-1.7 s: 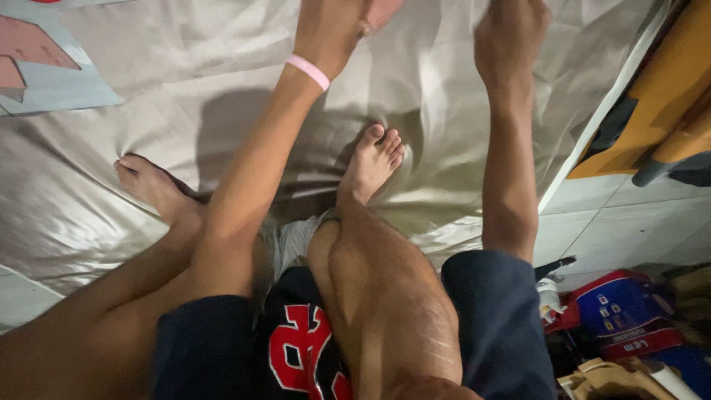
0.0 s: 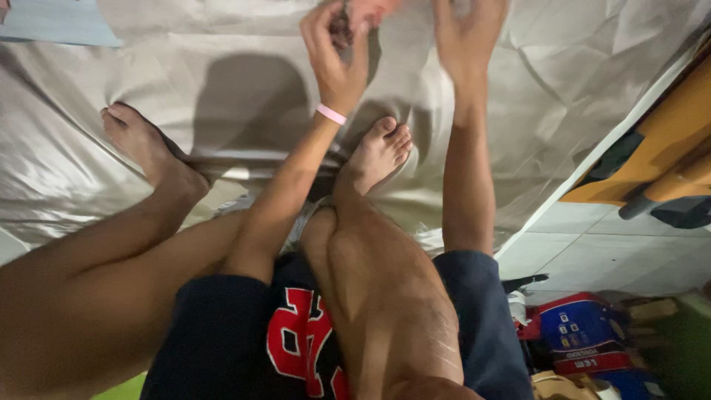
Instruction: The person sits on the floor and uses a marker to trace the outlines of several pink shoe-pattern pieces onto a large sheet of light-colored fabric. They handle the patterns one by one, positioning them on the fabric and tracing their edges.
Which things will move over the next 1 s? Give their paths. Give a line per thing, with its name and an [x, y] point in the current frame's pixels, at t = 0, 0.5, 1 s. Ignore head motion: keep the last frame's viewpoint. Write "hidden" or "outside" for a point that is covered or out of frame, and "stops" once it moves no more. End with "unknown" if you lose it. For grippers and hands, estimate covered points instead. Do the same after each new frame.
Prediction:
pink shoe-pattern piece: [372, 10] [429, 14] [489, 18]

